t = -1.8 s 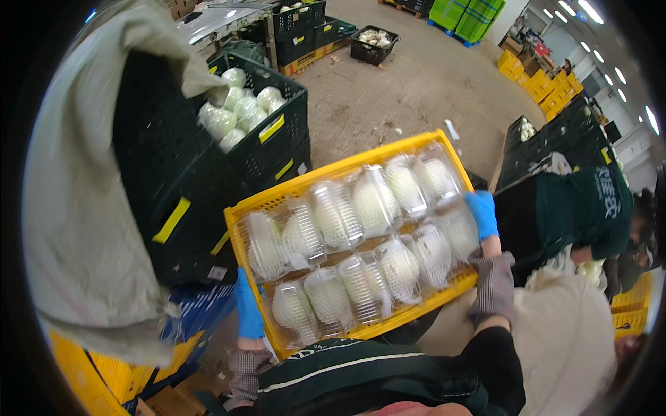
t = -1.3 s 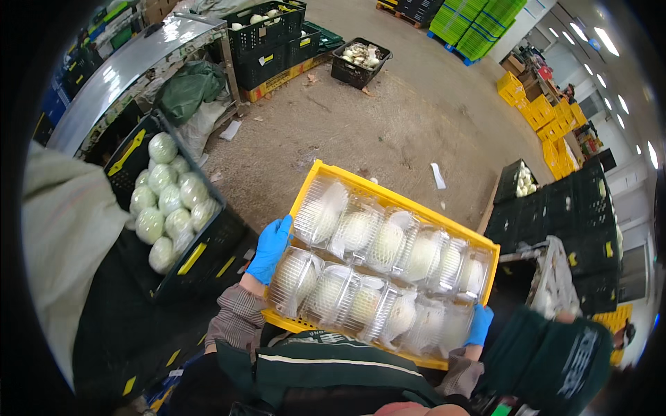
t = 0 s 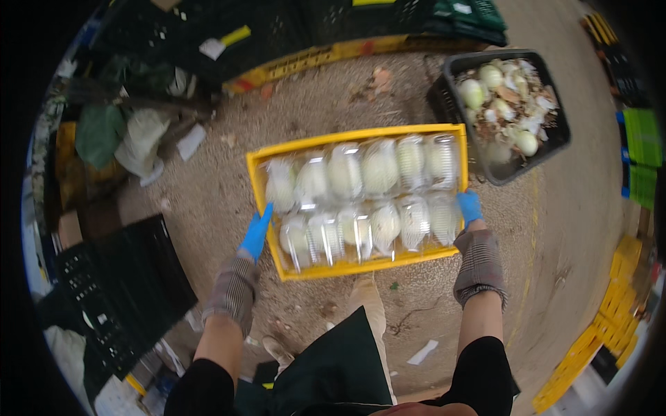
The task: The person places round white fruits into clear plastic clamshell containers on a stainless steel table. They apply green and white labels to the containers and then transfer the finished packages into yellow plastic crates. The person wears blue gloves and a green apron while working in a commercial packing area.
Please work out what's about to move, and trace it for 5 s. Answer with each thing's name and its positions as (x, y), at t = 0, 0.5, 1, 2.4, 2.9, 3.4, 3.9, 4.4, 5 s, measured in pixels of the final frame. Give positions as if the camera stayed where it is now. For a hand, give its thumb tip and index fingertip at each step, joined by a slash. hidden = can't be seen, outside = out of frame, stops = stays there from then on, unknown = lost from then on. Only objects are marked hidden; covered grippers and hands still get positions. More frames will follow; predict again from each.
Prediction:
yellow crate of packed clamshells: (361, 202) (335, 195) stops
yellow folding crate: hidden hidden (128, 371) (128, 371) (128, 371) (127, 377) (123, 382) (126, 382) (140, 409)
left hand: (269, 208)/(270, 212) (279, 320)/(284, 319) outside (127, 395)/(126, 393) (134, 390)/(136, 389) (126, 375)/(127, 374) (128, 383)/(129, 382) (138, 392)/(140, 393) (133, 404)/(134, 402)
right hand: (457, 195)/(458, 195) (392, 215)/(393, 208) (229, 293)/(235, 294) (121, 366)/(123, 366) (125, 375)/(126, 374) (119, 376)/(118, 376) (114, 375)/(113, 375) (115, 362)/(114, 360) (125, 380)/(125, 378)

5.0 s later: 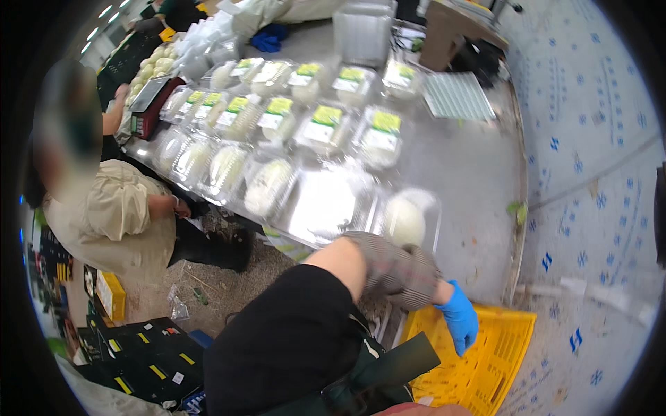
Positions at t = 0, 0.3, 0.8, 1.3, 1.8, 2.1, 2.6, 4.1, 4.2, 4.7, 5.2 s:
labeled clamshell of white fruit: (236, 114) (236, 114) (236, 114) (236, 113) (260, 81) (363, 62) (522, 391) hidden hidden hidden hidden
labeled clamshell of white fruit: (276, 118) (276, 118) (276, 118) (277, 127) (299, 83) (423, 72) (500, 405) hidden hidden hidden hidden
labeled clamshell of white fruit: (324, 127) (324, 127) (324, 127) (322, 129) (352, 104) (486, 111) (493, 405) hidden hidden hidden hidden
labeled clamshell of white fruit: (380, 136) (380, 136) (380, 136) (377, 153) (397, 134) (501, 174) outside hidden hidden hidden hidden
labeled clamshell of white fruit: (271, 76) (271, 76) (271, 76) (271, 76) (271, 76) (271, 76) (271, 76) (271, 76) (271, 76) (271, 76) (285, 77)
labeled clamshell of white fruit: (306, 80) (306, 80) (306, 80) (306, 80) (306, 80) (306, 80) (306, 80) (306, 80) (306, 80) (317, 95) (320, 96)
labeled clamshell of white fruit: (401, 79) (401, 79) (401, 79) (401, 79) (401, 79) (401, 79) (401, 79) (401, 79) (401, 79) (401, 90) (407, 107)
left hand: (455, 346)/(457, 339) (288, 97)/(290, 95) (279, 98)/(276, 100) (277, 110)/(274, 117) (272, 82)/(265, 83) (351, 46)/(342, 44) (514, 372)/(518, 364) (450, 216)/(463, 201) (371, 124)/(372, 116) (334, 81)/(328, 66) (297, 85)/(302, 66)
right hand: (444, 376)/(447, 374) (437, 168)/(434, 161) (368, 117)/(378, 124) (357, 128)/(359, 135) (391, 132)/(385, 116) (510, 166)/(515, 154) outside (487, 229)/(489, 220) (440, 157)/(440, 148) (376, 82)/(385, 73) (379, 97)/(388, 84)

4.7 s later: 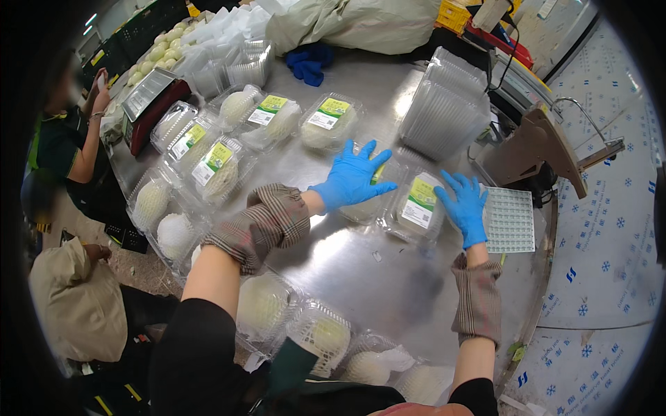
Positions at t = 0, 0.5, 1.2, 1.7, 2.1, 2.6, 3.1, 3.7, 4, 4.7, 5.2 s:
labeled clamshell of white fruit: (331, 122) (326, 147) (287, 232) (290, 235) (339, 236) (461, 323) outside outside outside outside hidden
labeled clamshell of white fruit: (364, 189) (368, 192) (354, 270) (357, 269) (395, 263) (503, 335) outside outside outside outside hidden
labeled clamshell of white fruit: (416, 205) (416, 205) (415, 302) (422, 299) (454, 301) (555, 375) outside outside outside outside hidden
labeled clamshell of white fruit: (463, 206) (466, 237) (464, 314) (468, 336) (466, 339) (521, 396) outside outside outside outside hidden
left hand: (394, 182)/(389, 150) (340, 165)/(354, 137) (358, 225)/(351, 227) (354, 222)/(347, 215) (378, 230)/(371, 220) (510, 299)/(509, 289) outside outside outside outside outside/(420, 412)
right hand: (441, 191)/(452, 174) (441, 220)/(455, 200) (448, 275)/(441, 269) (458, 281)/(459, 281) (486, 294)/(489, 293) (555, 389)/(562, 385) outside outside outside outside outside

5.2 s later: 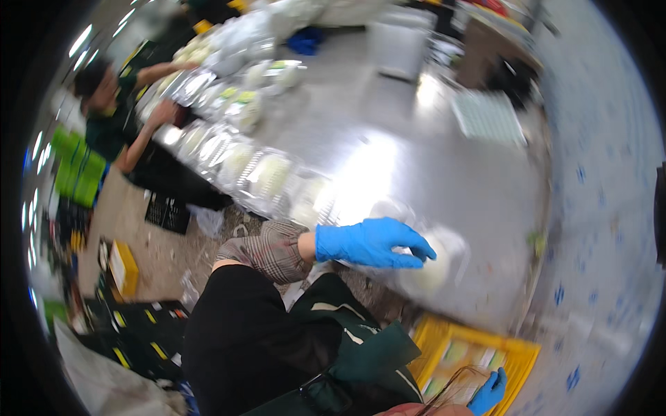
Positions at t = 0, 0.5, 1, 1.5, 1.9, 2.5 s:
labeled clamshell of white fruit: (241, 110) (301, 122) (399, 155) (399, 155) (399, 155) (417, 113)
labeled clamshell of white fruit: (221, 100) (273, 114) (292, 119) (350, 135) (350, 135) (386, 121)
labeled clamshell of white fruit: (284, 74) (287, 70) (380, 88) (451, 182) (457, 193) (449, 106)
left hand: (415, 266)/(428, 255) (254, 104)/(252, 91) (276, 117)/(274, 104) (349, 114)/(344, 109) (356, 107)/(352, 113) (371, 108)/(376, 104)
right hand: (491, 373)/(495, 369) (288, 79)/(289, 66) (369, 96)/(371, 79) (443, 188)/(448, 171) (470, 195)/(475, 199) (477, 121)/(463, 119)

